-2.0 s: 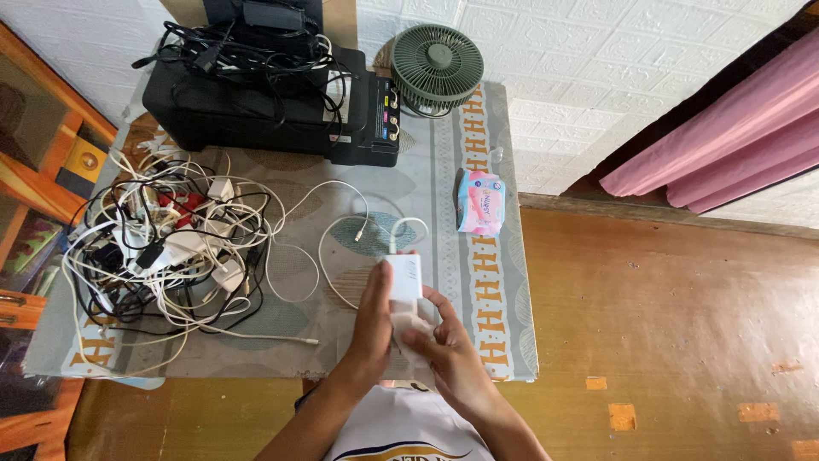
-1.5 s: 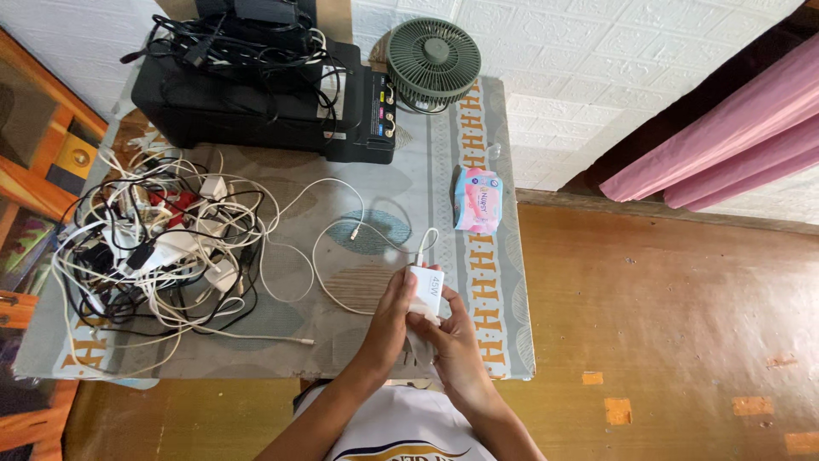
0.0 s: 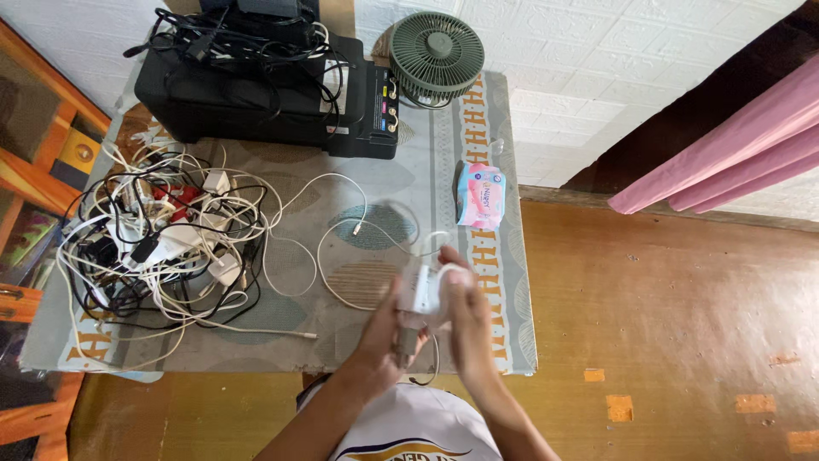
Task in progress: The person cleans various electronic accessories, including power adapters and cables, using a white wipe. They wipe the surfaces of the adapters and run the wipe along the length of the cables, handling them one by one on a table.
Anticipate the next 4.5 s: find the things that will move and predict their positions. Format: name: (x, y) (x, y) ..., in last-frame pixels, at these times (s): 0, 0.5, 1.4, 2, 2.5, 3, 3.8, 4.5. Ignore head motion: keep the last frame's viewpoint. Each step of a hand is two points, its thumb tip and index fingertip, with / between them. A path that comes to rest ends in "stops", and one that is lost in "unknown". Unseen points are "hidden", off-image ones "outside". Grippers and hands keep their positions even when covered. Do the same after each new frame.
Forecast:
white power adapter: (420, 289) (410, 311) (411, 297) (430, 300) (426, 300) (384, 304) (374, 340) (382, 334)
white charging cable: (320, 262) (339, 267) (347, 264) (348, 264) (351, 258) (416, 231) (395, 220) (425, 269)
white wipe: (444, 289) (410, 290) (438, 281) (454, 276) (446, 275) (491, 269) (406, 267) (463, 247)
left hand: (389, 279)/(418, 278) (391, 278)/(421, 278) (416, 286)/(426, 285) (451, 314)/(427, 283) (450, 315)/(425, 287) (404, 316)/(391, 298) (392, 307)/(395, 315) (414, 287)/(406, 308)
right hand: (453, 282)/(445, 255) (414, 286)/(429, 243) (460, 288)/(431, 280) (455, 290)/(451, 278) (456, 284)/(449, 278) (490, 279)/(484, 265) (418, 291)/(408, 282) (475, 255)/(457, 247)

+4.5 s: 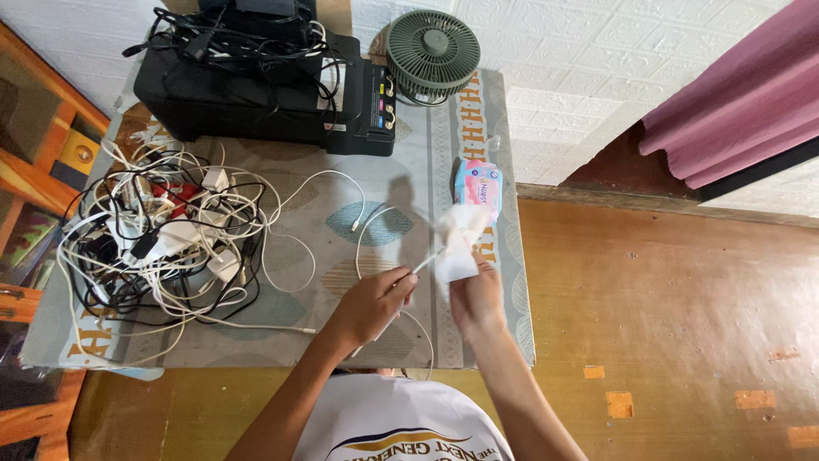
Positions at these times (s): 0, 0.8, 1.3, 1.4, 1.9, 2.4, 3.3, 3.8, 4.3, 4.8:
white power adapter: (379, 325) (386, 324) (390, 322) (393, 318) (372, 322) (318, 310) (344, 244) (358, 242) stops
white charging cable: (422, 262) (434, 268) (422, 277) (446, 244) (432, 266) (431, 254) (490, 238) (475, 355) (433, 330) (441, 338)
white wipe: (459, 241) (494, 235) (444, 244) (419, 262) (481, 236) (523, 225) (447, 235) (449, 249) (446, 278) (421, 270)
left hand: (410, 279)/(403, 300) (391, 295)/(386, 318) (413, 287)/(412, 307) (412, 282)/(413, 301) (399, 288)/(395, 309) (346, 273)/(350, 295) (440, 278)/(424, 266) (422, 256)/(415, 259) (432, 296)/(425, 284) (411, 318)/(413, 310)
right hand: (471, 248)/(454, 241) (487, 246)/(487, 230) (439, 260)/(429, 252) (421, 275)/(411, 270) (475, 243)/(473, 231) (512, 233)/(516, 222) (446, 247)/(440, 235) (451, 270)/(442, 265) (463, 289)/(455, 277) (416, 276)/(406, 287)

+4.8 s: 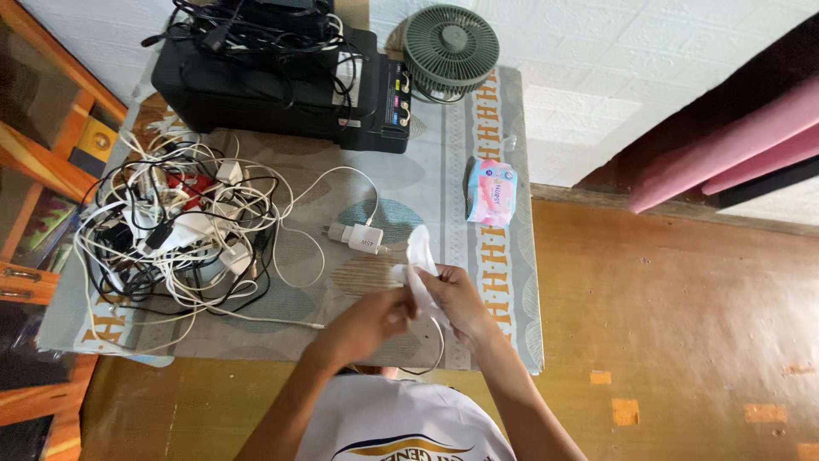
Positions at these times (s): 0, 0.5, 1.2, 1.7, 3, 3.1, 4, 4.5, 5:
white charging cable: (440, 339) (439, 345) (445, 345) (385, 251) (382, 218) (377, 216) (343, 196) (330, 213) (337, 247)
white wipe: (422, 270) (431, 286) (444, 269) (428, 290) (423, 266) (417, 267) (420, 259) (434, 284) (437, 284)
left hand: (410, 318)/(413, 310) (405, 251)/(427, 262) (413, 253)/(442, 261) (342, 211)/(351, 215) (423, 261)/(436, 246) (418, 254)/(440, 242) (399, 225)/(434, 231) (296, 171)/(319, 176) (269, 183)/(289, 195)
right hand: (418, 276)/(407, 286) (424, 289)/(413, 305) (439, 267)/(429, 282) (425, 286)/(421, 306) (421, 262)/(414, 281) (416, 263)/(407, 281) (418, 252)/(410, 272) (425, 276)/(426, 308) (439, 283)/(429, 299)

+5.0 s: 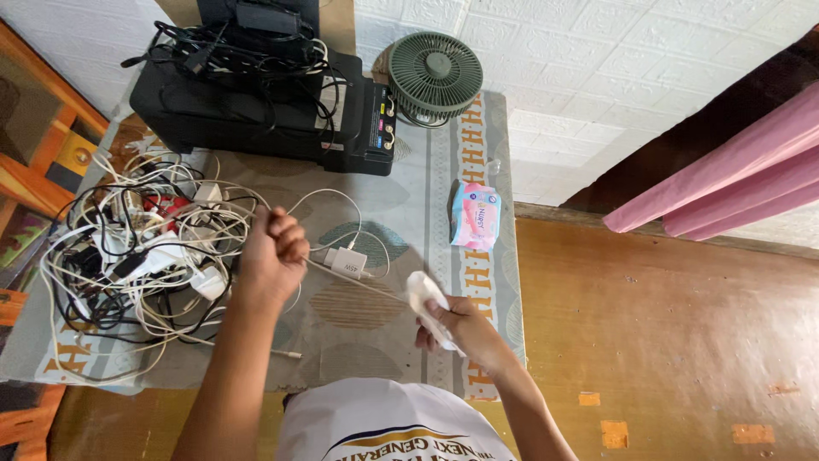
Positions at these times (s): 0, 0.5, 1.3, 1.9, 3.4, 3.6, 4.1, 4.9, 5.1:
white charging cable: (328, 269) (296, 217) (301, 245) (359, 250) (356, 253) (324, 239) (322, 191) (304, 190) (303, 188)
white wipe: (429, 305) (421, 277) (426, 280) (415, 310) (423, 313) (425, 308) (440, 290) (427, 279) (440, 271)
left hand: (258, 204)/(279, 216) (384, 253)/(409, 249) (393, 261)/(410, 269) (325, 214)/(338, 227) (301, 213)/(305, 222) (289, 216)/(319, 219) (395, 263)/(405, 267) (391, 262)/(398, 258) (390, 263)/(398, 261)
right hand: (431, 304)/(421, 320) (437, 273)/(431, 257) (426, 269)/(424, 262) (413, 298)/(408, 292) (435, 306)/(428, 299) (440, 304)/(437, 294) (455, 287)/(460, 286) (422, 296)/(426, 297) (454, 274)/(461, 276)

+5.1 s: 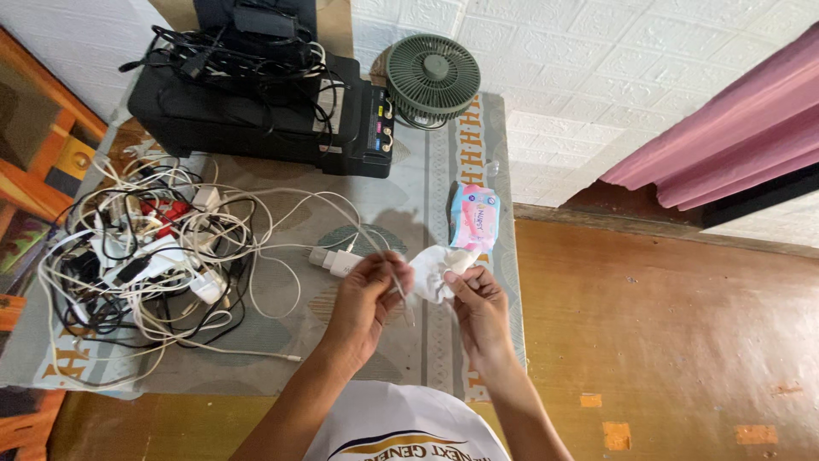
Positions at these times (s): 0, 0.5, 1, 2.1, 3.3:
white charging cable: (301, 191) (343, 230) (382, 195) (296, 258) (283, 265)
white wipe: (438, 271) (416, 275) (435, 273) (458, 285) (456, 286)
left hand: (388, 264)/(397, 262) (428, 314)/(431, 330) (398, 361)/(396, 369) (356, 284)/(339, 312) (366, 314)/(361, 320)
right hand: (453, 275)/(459, 277) (432, 270)/(439, 265) (459, 265)/(455, 256) (473, 278)/(476, 270) (386, 306)/(378, 300)

